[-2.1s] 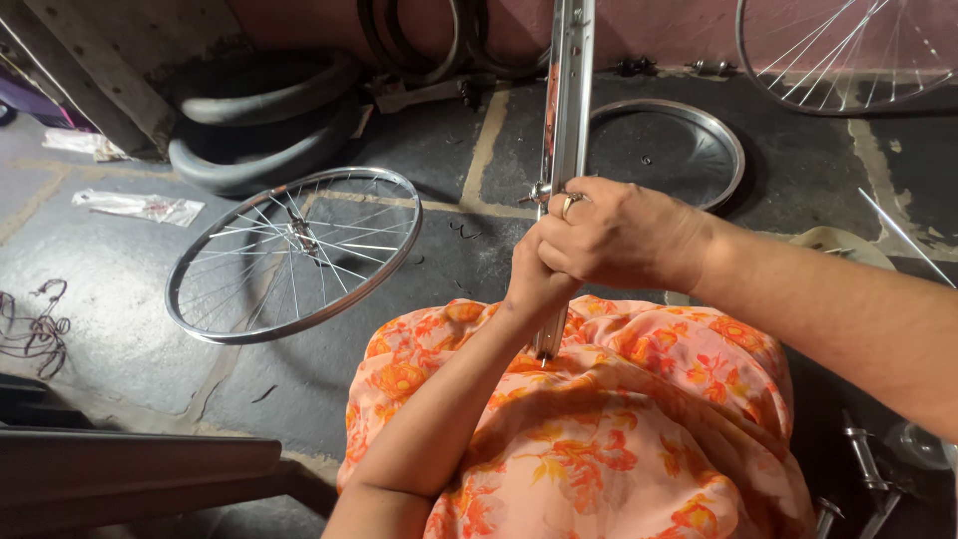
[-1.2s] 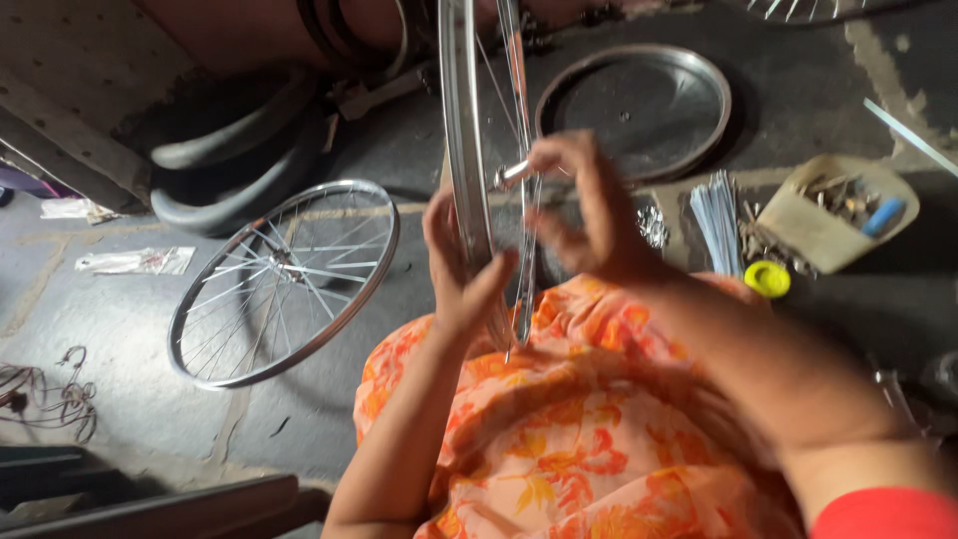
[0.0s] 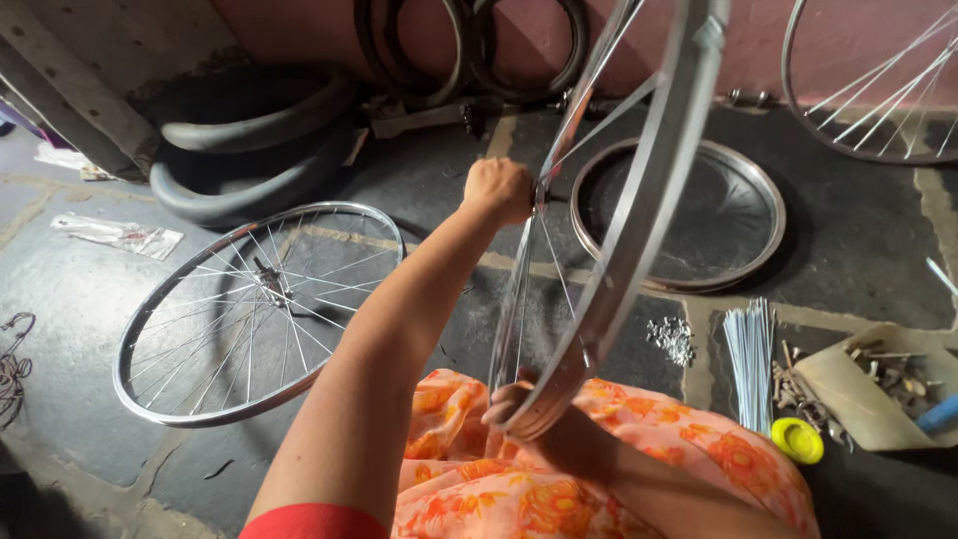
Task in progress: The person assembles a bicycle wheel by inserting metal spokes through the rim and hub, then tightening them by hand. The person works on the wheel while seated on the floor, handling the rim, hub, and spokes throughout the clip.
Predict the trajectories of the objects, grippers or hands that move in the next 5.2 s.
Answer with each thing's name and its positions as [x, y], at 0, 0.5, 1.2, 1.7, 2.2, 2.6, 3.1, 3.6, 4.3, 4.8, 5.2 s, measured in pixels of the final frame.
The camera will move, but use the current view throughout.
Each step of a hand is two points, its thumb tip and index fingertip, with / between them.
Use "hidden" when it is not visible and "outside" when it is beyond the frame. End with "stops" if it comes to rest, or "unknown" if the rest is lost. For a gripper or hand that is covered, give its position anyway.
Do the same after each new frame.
partly laced silver bicycle wheel: [599, 202] [546, 218] [525, 202] [538, 220] [561, 237] [541, 223] [544, 217] [538, 190] [460, 177] [573, 241] [537, 238]
left hand: [536, 203]/[516, 200] [522, 222]/[498, 226] [509, 226]/[501, 223] [531, 229]/[519, 236] [538, 227]/[520, 224] [516, 225]/[515, 226] [539, 232]/[521, 231] [521, 198]/[517, 200] [500, 173]/[491, 192] [547, 239]/[527, 237] [535, 248]/[525, 252]
right hand: [504, 430]/[493, 418] [564, 357]/[551, 338] [546, 397]/[531, 360] [537, 444]/[527, 426] [575, 436]/[577, 379] [580, 405]/[591, 334] [543, 274]/[530, 242] [557, 411]/[545, 378] [545, 379]/[500, 350] [573, 307]/[569, 300] [617, 275]/[558, 244]

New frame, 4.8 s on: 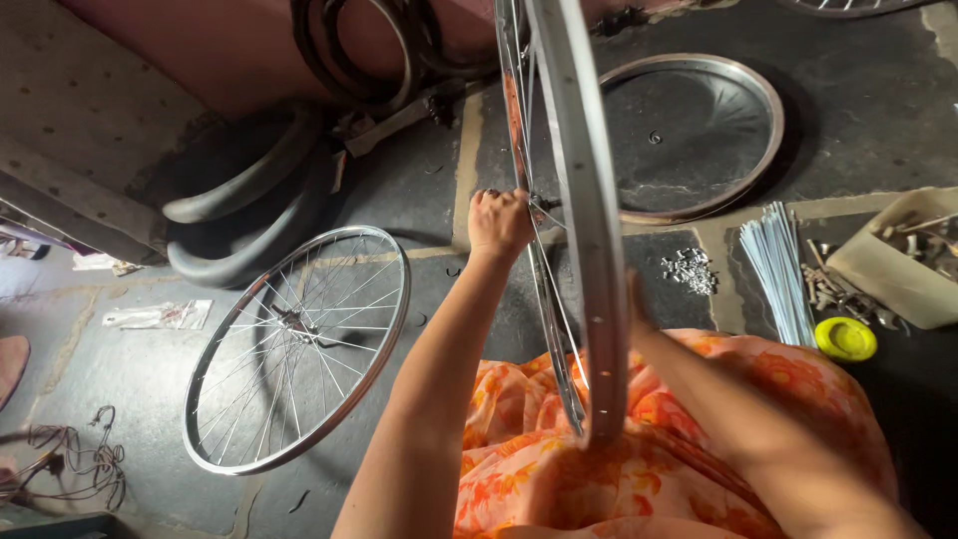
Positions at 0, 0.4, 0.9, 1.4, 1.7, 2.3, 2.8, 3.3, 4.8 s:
partly laced silver bicycle wheel: [560, 202] [526, 209] [448, 193] [434, 195] [437, 196] [459, 200] [470, 211] [471, 235] [477, 251]
single metal spoke: hidden hidden hidden hidden hidden hidden hidden [813, 181] [569, 312]
left hand: [536, 208]/[517, 212] [526, 220]/[518, 227] [485, 184]/[476, 204] [485, 202]/[468, 211] [497, 205]/[480, 206] [505, 211]/[492, 213] [526, 212]/[507, 214] [534, 212]/[508, 214] [513, 229]/[510, 222]
right hand: [575, 269]/[570, 263] [561, 240]/[506, 223] [529, 449]/[494, 423] [542, 397]/[528, 394] [554, 334]/[532, 331] [710, 276]/[690, 265] [771, 320]/[793, 319] [787, 250]/[797, 256] [543, 242]/[531, 216]

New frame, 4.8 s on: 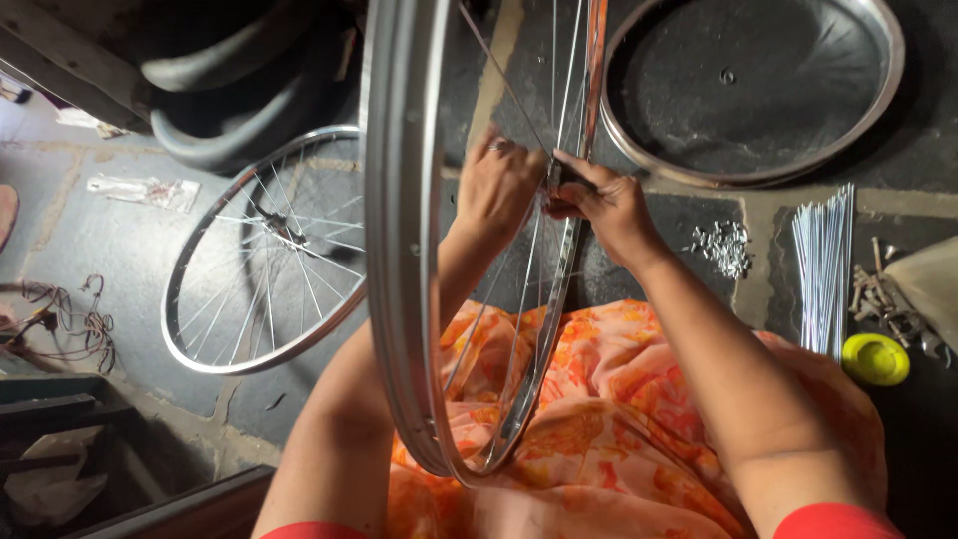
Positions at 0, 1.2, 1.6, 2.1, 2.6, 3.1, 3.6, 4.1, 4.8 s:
partly laced silver bicycle wheel: [486, 187] [475, 180] [469, 178] [471, 178] [472, 178] [477, 181] [482, 181] [488, 180] [492, 182]
single metal spoke: [576, 274] [484, 237] [396, 217] [406, 213] [405, 214] [427, 211] [413, 204] [422, 206] [431, 204]
left hand: [532, 168]/[531, 159] [394, 224]/[408, 228] [315, 224]/[341, 218] [325, 230]/[341, 220] [341, 240]/[351, 231] [390, 212]/[394, 207] [276, 211]/[284, 217] [321, 205]/[331, 209] [401, 208]/[415, 199]

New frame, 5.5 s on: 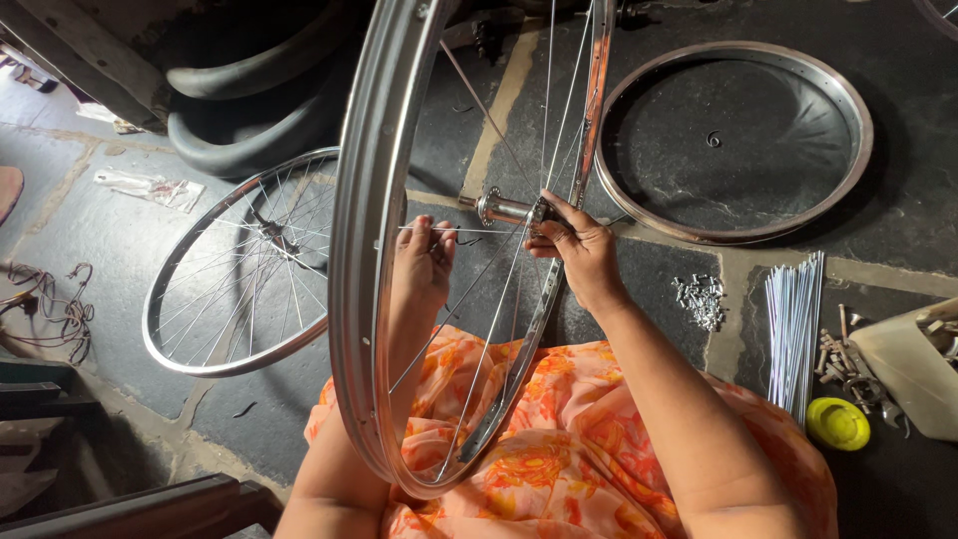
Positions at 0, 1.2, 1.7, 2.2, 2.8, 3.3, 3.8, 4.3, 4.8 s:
partly laced silver bicycle wheel: [479, 217] [462, 210] [485, 202] [510, 190] [513, 183] [531, 192] [526, 198] [532, 213] [506, 195]
single metal spoke: [434, 228] [414, 222] [430, 220] hidden hidden [681, 277] [651, 321] [499, 266] [466, 272]
left hand: [419, 218]/[429, 222] [520, 224]/[530, 196] [524, 218]/[534, 190] [531, 191]/[539, 172] [549, 204]/[553, 182] [560, 213]/[565, 191] [554, 215]/[565, 194] [570, 215]/[577, 187] [552, 214]/[559, 187]
right hand: [546, 226]/[543, 194] [546, 225]/[544, 194] [546, 235]/[549, 231] [638, 226]/[645, 211] [607, 260]/[614, 255] [642, 258]/[641, 256] [605, 283]/[608, 277] [485, 318]/[462, 307] [467, 302]/[428, 286]

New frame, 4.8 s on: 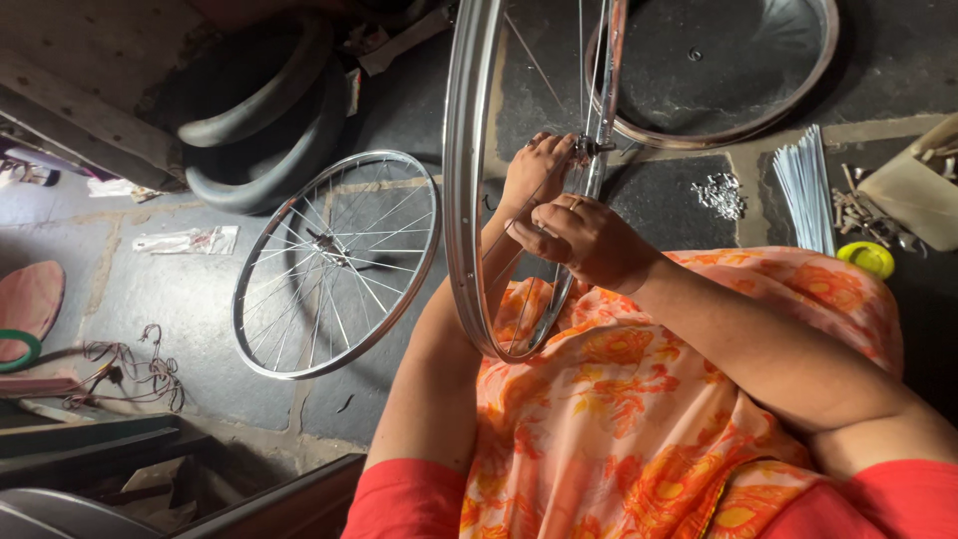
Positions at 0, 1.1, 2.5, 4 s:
partly laced silver bicycle wheel: [531, 150] [516, 146] [559, 123] [510, 135]
single metal spoke: [536, 210] hidden [556, 178] [475, 166]
left hand: [576, 155]/[576, 129] [568, 157]/[570, 131] [570, 140]/[564, 136] [445, 241]/[433, 214]
right hand: [541, 237]/[511, 228] [530, 244]/[525, 232] [542, 171]/[540, 173] [701, 178]/[702, 167]

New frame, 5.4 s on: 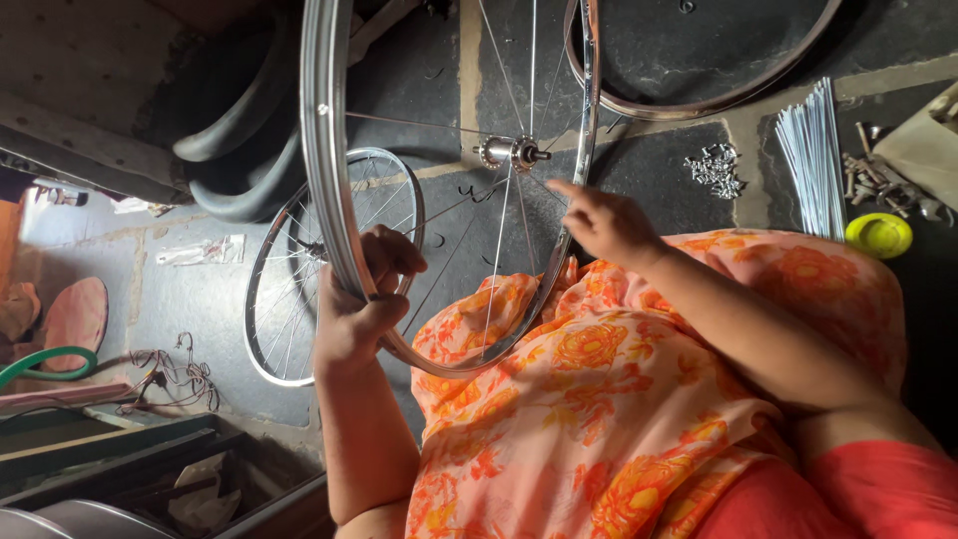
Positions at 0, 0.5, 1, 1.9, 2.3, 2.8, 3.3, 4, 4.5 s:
partly laced silver bicycle wheel: [457, 154] [469, 166] [473, 169] [527, 124] [551, 152] [551, 128] [542, 137] [535, 155] [515, 173]
small silver spoke nipple: hidden hidden hidden hidden [637, 353] [632, 356] [644, 367] [601, 235] [571, 213]
left hand: [398, 307]/[371, 287] [418, 310]/[398, 290] [422, 312]/[405, 288] [592, 128]/[576, 104] [579, 212]/[613, 187] [613, 186]/[629, 182] [587, 184]/[610, 181] [593, 181]/[608, 171] [596, 171]/[616, 158]
right hand: [563, 217]/[554, 184] [557, 219]/[542, 165] [555, 215]/[537, 154] [609, 338]/[613, 326] [646, 359]/[642, 350] [640, 365]/[635, 352] [653, 371]/[648, 363] [619, 233]/[608, 228] [586, 215]/[567, 207]

